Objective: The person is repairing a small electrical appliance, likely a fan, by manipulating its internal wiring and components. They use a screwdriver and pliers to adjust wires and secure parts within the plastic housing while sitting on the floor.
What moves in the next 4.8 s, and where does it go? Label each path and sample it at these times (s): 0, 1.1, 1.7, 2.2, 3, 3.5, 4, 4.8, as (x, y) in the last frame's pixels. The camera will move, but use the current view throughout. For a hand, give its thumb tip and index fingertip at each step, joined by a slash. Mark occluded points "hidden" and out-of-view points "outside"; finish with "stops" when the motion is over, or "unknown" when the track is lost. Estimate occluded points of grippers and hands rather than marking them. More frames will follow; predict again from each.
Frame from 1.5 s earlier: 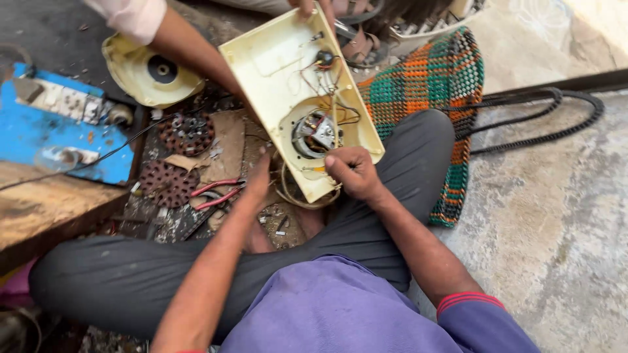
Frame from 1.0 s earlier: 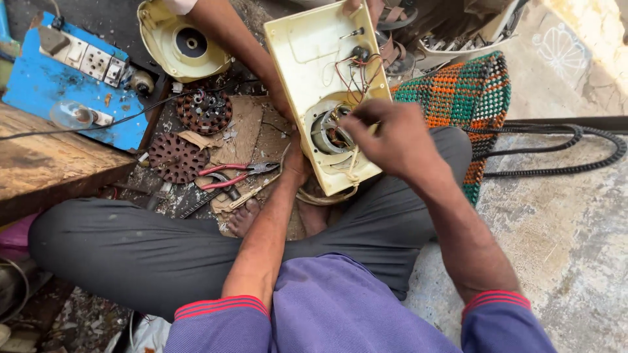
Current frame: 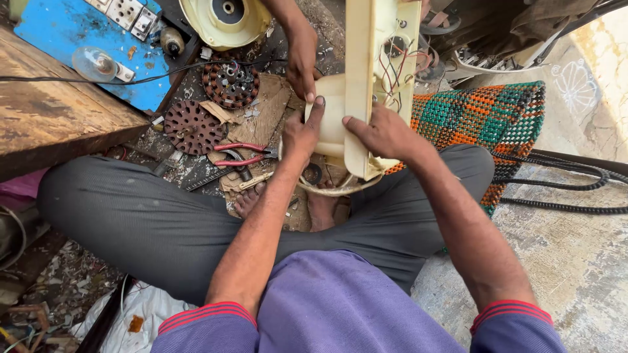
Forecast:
cream plastic appliance housing with motor: (368, 90) (360, 103) (359, 99) (370, 100) (362, 111) stops
green and yellow screwdriver: hidden (433, 153) (441, 149) (455, 152) (503, 171) (501, 163) (474, 170) (328, 126)
red-handled pliers: (249, 154) (274, 162) (272, 163) (266, 138) (278, 127) (280, 129) (285, 132) (278, 131)
left hand: (319, 103)/(314, 120) (257, 163)/(251, 154) (268, 169)/(252, 162) (246, 163)/(244, 157) (254, 135)/(254, 124) (268, 133)/(259, 116) (266, 142)/(260, 127) (262, 136)/(260, 119)
right hand: (349, 122)/(350, 118) (384, 118)/(379, 113) (390, 113)/(391, 112) (416, 98)/(419, 89) (565, 146)/(562, 154) (541, 134)/(545, 140) (524, 122)/(522, 131) (333, 127)/(326, 120)

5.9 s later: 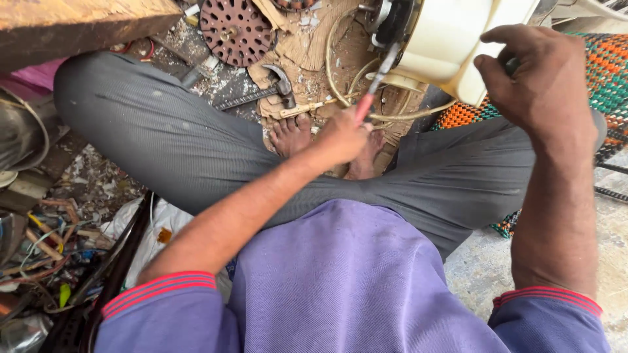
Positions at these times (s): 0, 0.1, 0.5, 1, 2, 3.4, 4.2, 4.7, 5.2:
green and yellow screwdriver: (511, 66) (499, 74) (502, 194) (431, 197) hidden (458, 87) (478, 81) (476, 72) (498, 77)
red-handled pliers: (373, 90) (381, 94) (369, 92) (369, 88) (380, 94) (323, 67) (306, 37) (323, 56) (335, 58)
left hand: (369, 126)/(362, 116) (381, 128)/(369, 120) (364, 131)/(369, 121) (357, 132)/(353, 123) (377, 139)/(375, 131) (309, 118)/(318, 107) (294, 87)/(308, 62) (321, 83)/(320, 63) (335, 78)/(333, 65)
right hand: (486, 63)/(491, 44) (475, 71)/(479, 53) (413, 148)/(419, 133) (360, 146)/(367, 134) (378, 158)/(381, 144) (519, 76)/(503, 74) (488, 104)/(492, 81) (474, 100)/(472, 88) (492, 103)/(491, 89)

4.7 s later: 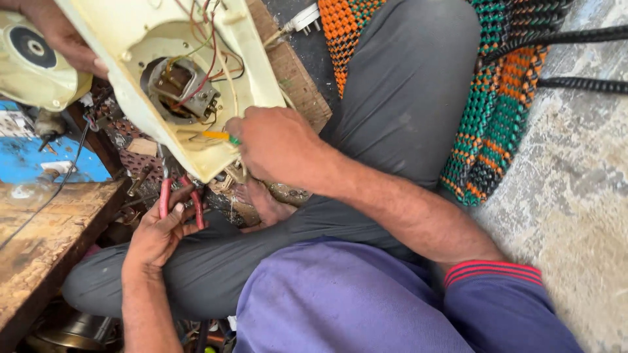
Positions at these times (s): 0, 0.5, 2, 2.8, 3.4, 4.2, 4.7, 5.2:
green and yellow screwdriver: (218, 135) (233, 123) (221, 122) (218, 125) (223, 145) (242, 133) (259, 121) (260, 119)
red-handled pliers: (177, 188) (180, 185) (172, 182) (178, 188) (167, 194) (156, 196) (170, 194) (180, 184)
left hand: (182, 209)/(188, 187) (184, 201)/(192, 184) (177, 195)/(181, 177) (183, 198)/(188, 181) (186, 216)/(185, 196) (196, 212)/(199, 194) (213, 210)/(214, 205) (216, 213)/(219, 200)
right hand: (246, 148)/(243, 137) (261, 137)/(254, 125) (261, 154)/(249, 129) (258, 159)/(244, 130) (237, 158)/(241, 134) (240, 132)/(242, 117) (254, 120)/(257, 106) (254, 117)/(255, 103)

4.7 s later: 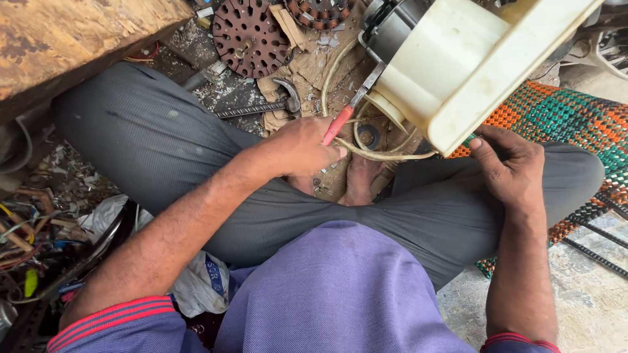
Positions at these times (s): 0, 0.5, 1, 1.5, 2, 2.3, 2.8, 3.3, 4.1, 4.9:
cream plastic appliance housing with motor: (479, 57) (479, 57) (479, 57) (479, 57) (479, 57) (479, 57) (479, 57) (479, 57) (480, 68) (481, 79)
green and yellow screwdriver: (469, 140) (472, 140) (472, 138) (470, 138) (467, 137) (469, 141) (473, 140) (475, 142) (493, 91) (517, 86)
red-handled pliers: (347, 111) (349, 105) (354, 105) (352, 104) (354, 100) (352, 102) (333, 99) (309, 91) (290, 89) (290, 89)
left hand: (343, 153)/(328, 140) (319, 148)/(322, 133) (332, 154)/(343, 137) (328, 154)/(333, 152) (330, 166)/(329, 160) (328, 161)/(328, 155) (320, 137)/(315, 109) (295, 112)/(289, 94) (397, 74)/(377, 56) (380, 93)/(384, 86)
right hand: (475, 140)/(477, 129) (476, 137)/(478, 125) (478, 136)/(481, 124) (477, 134)/(465, 133) (463, 140)/(463, 129) (459, 145)/(476, 130) (464, 145)/(476, 130) (468, 151)/(483, 134) (462, 129)/(484, 137) (484, 125)/(505, 129)

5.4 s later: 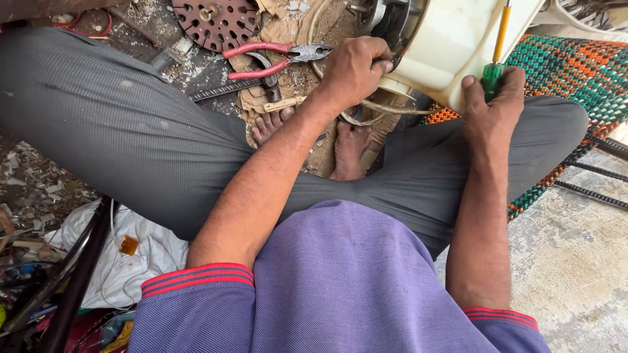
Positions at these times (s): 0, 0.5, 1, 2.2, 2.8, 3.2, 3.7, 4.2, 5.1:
cream plastic appliance housing with motor: (463, 39) (463, 41) (463, 41) (463, 35) (462, 37) (461, 40) (467, 41) (471, 14) (486, 12)
green and yellow screwdriver: (500, 41) (499, 42) (498, 42) (499, 37) (544, 50) (465, 138) (305, 103) stops
left hand: (390, 63)/(386, 60) (387, 68)/(387, 59) (370, 60)/(375, 58) (383, 61)/(382, 58) (377, 66)/(380, 60) (379, 65)/(377, 58) (378, 64)/(375, 59) (380, 59)/(379, 55) (386, 61)/(381, 54)
right hand: (472, 82)/(491, 82) (471, 81)/(490, 80) (470, 80)/(489, 78) (469, 79)/(492, 78) (498, 71)/(507, 74) (430, 148)/(433, 147) (493, 114)/(480, 122) (464, 29)/(443, 21) (460, 20)/(439, 12)

